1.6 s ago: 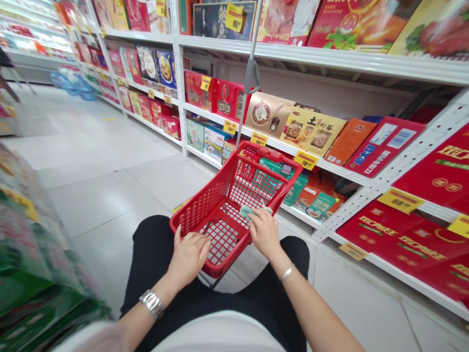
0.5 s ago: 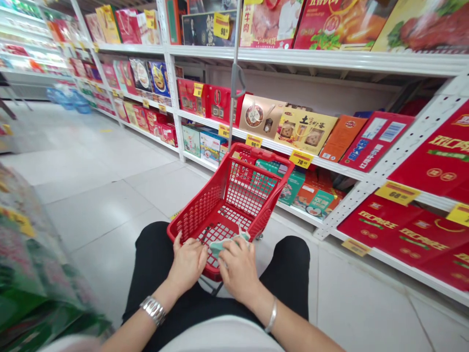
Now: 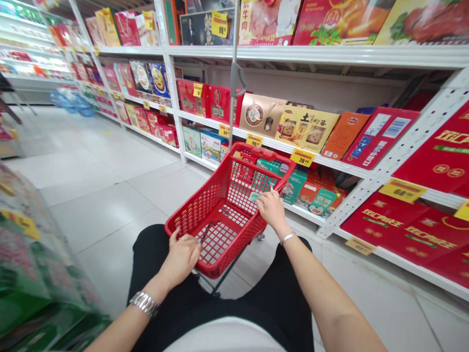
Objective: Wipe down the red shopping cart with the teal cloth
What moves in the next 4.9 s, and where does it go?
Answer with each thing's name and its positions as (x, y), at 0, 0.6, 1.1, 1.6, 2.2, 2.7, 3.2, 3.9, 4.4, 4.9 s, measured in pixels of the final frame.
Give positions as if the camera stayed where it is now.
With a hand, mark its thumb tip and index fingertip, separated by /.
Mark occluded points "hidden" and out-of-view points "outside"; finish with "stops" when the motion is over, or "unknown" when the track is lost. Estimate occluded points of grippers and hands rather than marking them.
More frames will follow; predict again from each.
red shopping cart: (228, 206) (232, 201) (235, 204) (231, 199) (220, 192) (218, 190) (206, 197) (214, 200) (220, 200) (224, 200)
teal cloth: (257, 198) (237, 207) (274, 191) (285, 191) (241, 189) (271, 171) (261, 190) (228, 241) (267, 224) (232, 207)
left hand: (199, 244)/(200, 255) (221, 226)/(220, 221) (202, 214)/(204, 214) (197, 197)/(198, 193) (213, 202)/(216, 185) (211, 200)/(221, 194) (148, 189)/(169, 188) (169, 205)/(183, 195) (204, 228)/(218, 220) (215, 225)/(217, 210)
right hand: (256, 202)/(256, 204) (233, 215)/(234, 215) (273, 198)/(273, 198) (289, 189)/(287, 194) (246, 196)/(242, 193) (275, 170)/(273, 175) (262, 183)/(260, 187) (237, 251)/(230, 246) (278, 222)/(273, 218) (239, 209)/(235, 213)

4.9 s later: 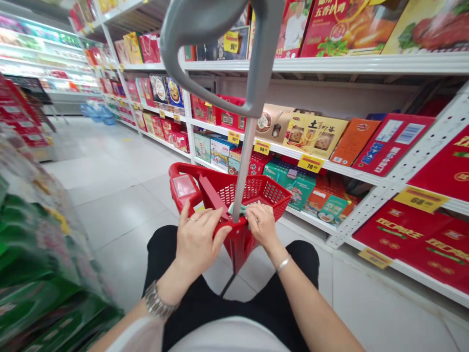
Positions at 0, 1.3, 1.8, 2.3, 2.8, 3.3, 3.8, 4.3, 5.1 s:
red shopping cart: (234, 203) (232, 206) (236, 211) (241, 210) (240, 206) (236, 206) (229, 210) (233, 205) (227, 208)
teal cloth: (242, 210) (230, 206) (254, 209) (235, 215) (274, 206) (226, 217) (268, 205) (223, 228) (233, 211)
left hand: (226, 226)/(228, 212) (188, 200)/(194, 200) (192, 211)/(198, 211) (189, 213)/(197, 212) (194, 213)/(202, 210) (185, 213)/(193, 210) (186, 215)/(193, 213) (185, 217)/(192, 213) (189, 224)/(197, 221)
right hand: (248, 212)/(244, 216) (233, 213)/(228, 207) (261, 209)/(255, 212) (239, 220)/(233, 215) (276, 207)/(271, 207) (231, 240)/(224, 212) (270, 220)/(267, 201) (222, 251)/(214, 227) (243, 220)/(228, 212)

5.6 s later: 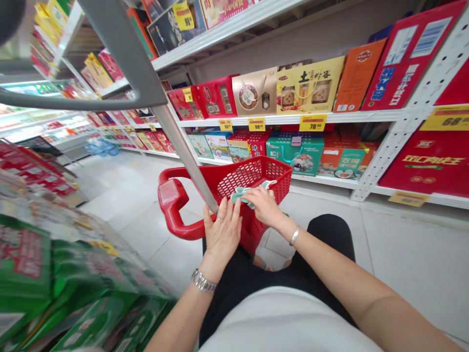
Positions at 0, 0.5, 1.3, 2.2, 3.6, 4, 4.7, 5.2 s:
teal cloth: (244, 195) (277, 185) (252, 198) (293, 182) (294, 188) (252, 205) (246, 220) (283, 202)
left hand: (238, 217)/(242, 200) (226, 222)/(232, 207) (238, 214)/(239, 199) (237, 214)/(237, 200) (239, 214)/(238, 199) (240, 214)/(239, 198) (237, 217)/(237, 201) (240, 216)/(238, 201)
right hand: (255, 203)/(240, 200) (285, 189)/(274, 188) (255, 207)/(245, 204) (291, 186)/(291, 180) (289, 190)/(289, 183) (252, 214)/(250, 195) (247, 210)/(233, 198) (286, 191)/(272, 185)

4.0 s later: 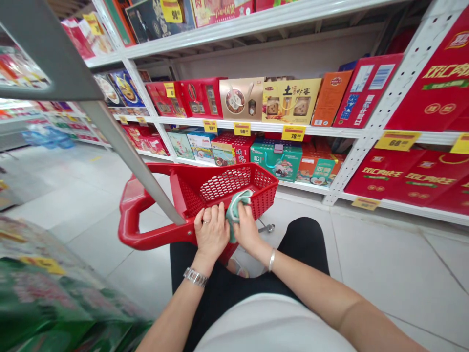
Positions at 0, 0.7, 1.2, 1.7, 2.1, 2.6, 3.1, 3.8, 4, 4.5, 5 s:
red shopping cart: (216, 198) (213, 198) (214, 201) (214, 202) (214, 202) (214, 202) (209, 198) (214, 189) (213, 185) (214, 191) (217, 189)
teal cloth: (237, 210) (230, 225) (267, 206) (251, 193) (244, 202) (255, 206) (212, 220) (254, 207) (239, 215) (249, 220) (239, 231)
left hand: (224, 219)/(224, 202) (221, 222)/(222, 206) (224, 222)/(222, 206) (223, 223)/(223, 205) (225, 223)/(224, 205) (224, 223)/(224, 202) (199, 223)/(201, 200) (205, 203)/(208, 186) (230, 215)/(235, 195) (210, 223)/(220, 208) (227, 240)/(233, 218)
right hand: (236, 220)/(234, 200) (231, 215)/(217, 203) (270, 196)/(256, 190) (257, 183)/(246, 175) (244, 217)/(236, 199) (251, 205)/(247, 201) (216, 214)/(206, 207) (257, 203)/(253, 200) (242, 213)/(238, 205) (251, 218)/(243, 214) (240, 227)/(236, 225)

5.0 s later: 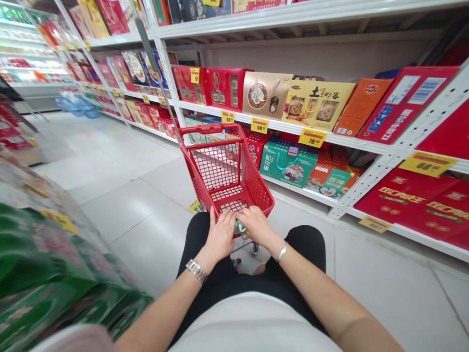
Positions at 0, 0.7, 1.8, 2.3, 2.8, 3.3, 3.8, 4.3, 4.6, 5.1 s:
red shopping cart: (226, 181) (232, 179) (253, 178) (257, 181) (256, 185) (251, 188) (244, 190) (245, 188) (246, 187) (249, 188)
teal cloth: (240, 226) (257, 208) (259, 205) (238, 214) (273, 193) (235, 204) (262, 194) (254, 195) (276, 182) (226, 214)
left hand: (227, 233)/(237, 212) (229, 217)/(236, 199) (228, 220)/(231, 202) (232, 222)/(236, 216) (233, 220)/(240, 208) (199, 219)/(211, 208) (193, 220)/(202, 210) (194, 219)/(203, 209) (199, 219)/(208, 207) (210, 227)/(216, 213)
right hand: (243, 222)/(238, 220) (262, 206)/(255, 205) (264, 202)/(256, 196) (247, 210)/(237, 205) (282, 190)/(271, 185) (238, 205)/(230, 199) (268, 200)/(259, 191) (268, 193)/(254, 184) (289, 183)/(276, 172) (240, 216)/(226, 205)

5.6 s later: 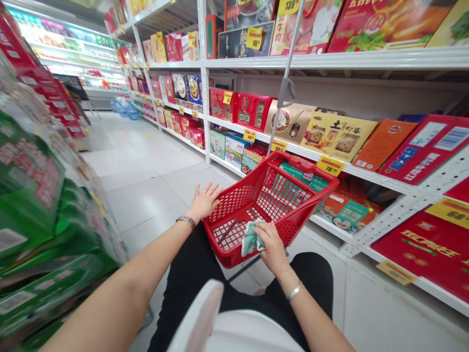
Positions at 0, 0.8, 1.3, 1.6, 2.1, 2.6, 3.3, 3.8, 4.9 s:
red shopping cart: (262, 205) (262, 199) (261, 191) (257, 187) (255, 181) (257, 179) (257, 176) (252, 172) (252, 173)
teal cloth: (253, 238) (283, 229) (311, 218) (294, 206) (275, 198) (285, 187) (268, 182) (254, 179) (263, 182)
left hand: (217, 201)/(222, 192) (243, 215)/(240, 200) (261, 204)/(264, 192) (242, 169)/(243, 163) (244, 169)/(240, 164) (253, 170)/(245, 166) (256, 174)/(251, 169) (255, 175)/(249, 170) (250, 176)/(247, 177)
right hand: (264, 245)/(250, 231) (288, 230)/(276, 217) (302, 227)/(291, 216) (298, 212)/(292, 196) (260, 199)/(261, 187) (283, 190)/(285, 184) (273, 189)/(269, 178) (253, 185)/(252, 174) (265, 182)/(263, 180)

